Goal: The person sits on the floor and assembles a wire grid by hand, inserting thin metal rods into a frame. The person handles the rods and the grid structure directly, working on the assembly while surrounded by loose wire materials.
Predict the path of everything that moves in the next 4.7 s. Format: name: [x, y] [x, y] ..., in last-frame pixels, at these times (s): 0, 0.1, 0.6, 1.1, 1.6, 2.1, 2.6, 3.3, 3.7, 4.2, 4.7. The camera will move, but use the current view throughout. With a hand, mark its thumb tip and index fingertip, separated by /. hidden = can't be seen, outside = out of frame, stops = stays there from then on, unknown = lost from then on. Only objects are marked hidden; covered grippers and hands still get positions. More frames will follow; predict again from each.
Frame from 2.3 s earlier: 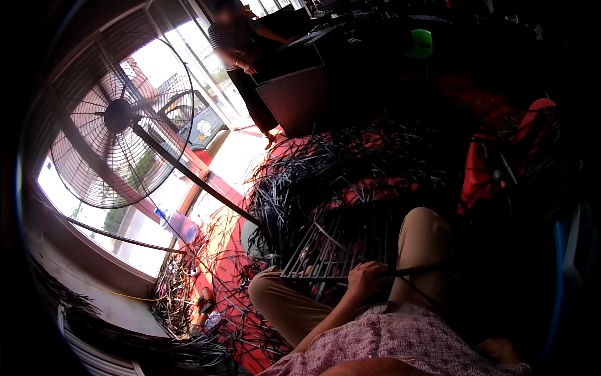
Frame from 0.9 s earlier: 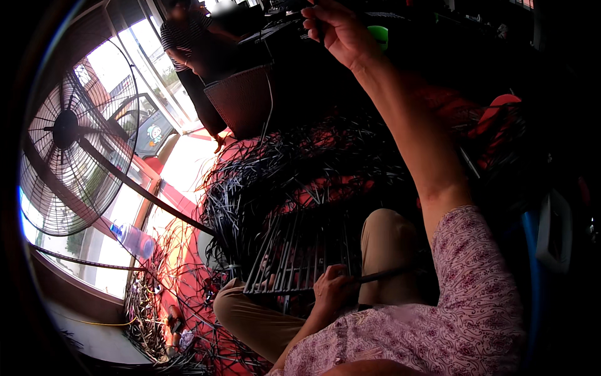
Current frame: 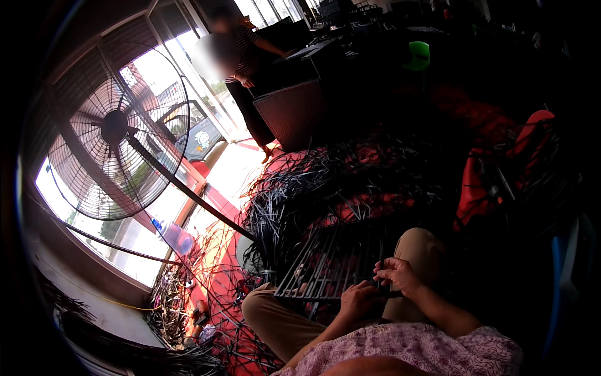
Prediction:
wire grid frame: [334, 266] [334, 264] [335, 263] [334, 263] [332, 263] [332, 264] [334, 265] [338, 257] [340, 257] stops
long thin black strip: [381, 256] [380, 255] [375, 256] [375, 258] [370, 259] [370, 259] [371, 260] [370, 262] [365, 270] [367, 266] [368, 264]
left hand: [380, 298]/[377, 294] [379, 298]/[377, 292] [379, 296]/[379, 290] [377, 295]/[374, 290] [379, 296]/[373, 290] [378, 297]/[372, 292] [378, 296]/[373, 291] [368, 303]/[369, 296] [364, 311]/[372, 299] [365, 305]/[374, 295] [364, 302]/[372, 291]
right hand: [378, 271]/[377, 267] [376, 274]/[375, 271] [375, 284]/[375, 280] [378, 286]/[379, 284] [381, 296]/[377, 290] [379, 296]/[379, 290] [379, 296]/[380, 290] [374, 296]/[382, 296] [372, 304]/[375, 301] [375, 297]/[377, 296] [375, 295]/[377, 293]

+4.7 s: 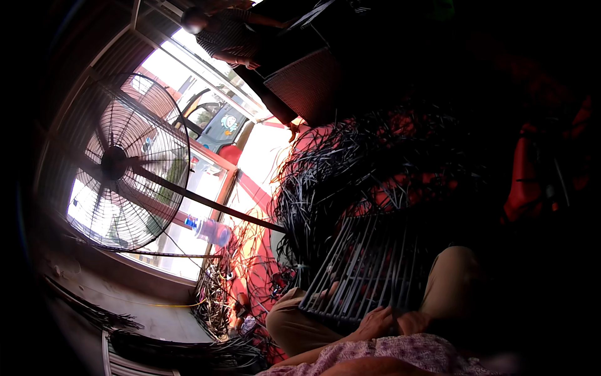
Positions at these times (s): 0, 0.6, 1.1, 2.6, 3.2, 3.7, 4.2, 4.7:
wire grid frame: [366, 270] [357, 280] [357, 286] [351, 286] stops
left hand: [388, 324]/[398, 312] [367, 309]/[367, 290] [230, 316]/[235, 316] [254, 308]/[258, 309] stops

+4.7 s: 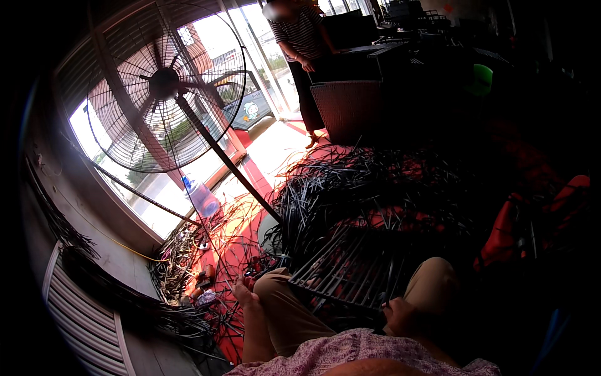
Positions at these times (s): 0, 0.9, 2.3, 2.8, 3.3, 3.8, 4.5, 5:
left hand: [240, 276]/[238, 274] [354, 293]/[356, 280] [381, 314]/[383, 305] [378, 315]/[379, 306] [380, 315]/[384, 305] stops

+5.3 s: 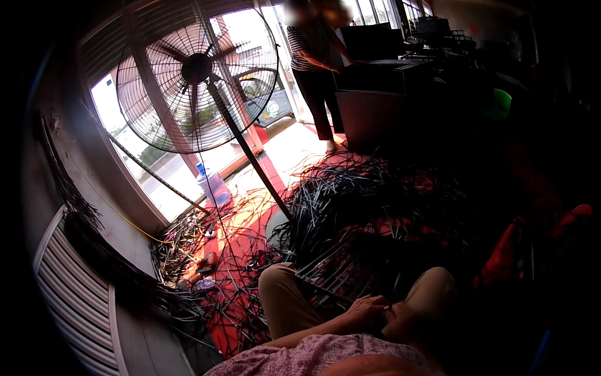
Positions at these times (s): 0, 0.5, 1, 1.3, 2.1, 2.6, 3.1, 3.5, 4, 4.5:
wire grid frame: [356, 269] [356, 269] [360, 269] [358, 267] [360, 269] [360, 268] [359, 267] [361, 268] [366, 280] [361, 274]
left hand: [381, 316]/[389, 308] [385, 317]/[389, 312] [385, 316]/[390, 311] [384, 316]/[391, 309] [382, 316]/[390, 309] [382, 314]/[389, 308] [382, 316]/[390, 308] [382, 313]/[389, 308] [345, 213]/[369, 199] [330, 77]/[328, 65]

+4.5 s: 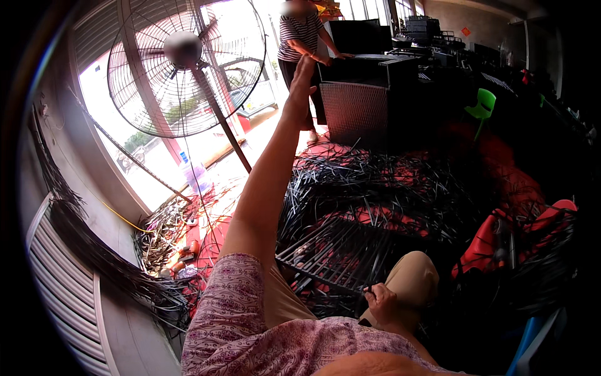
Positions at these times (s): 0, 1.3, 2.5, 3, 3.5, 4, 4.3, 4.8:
left hand: [310, 64]/[309, 54] [334, 140]/[337, 140] [362, 298]/[365, 292] [363, 297]/[367, 289] stops

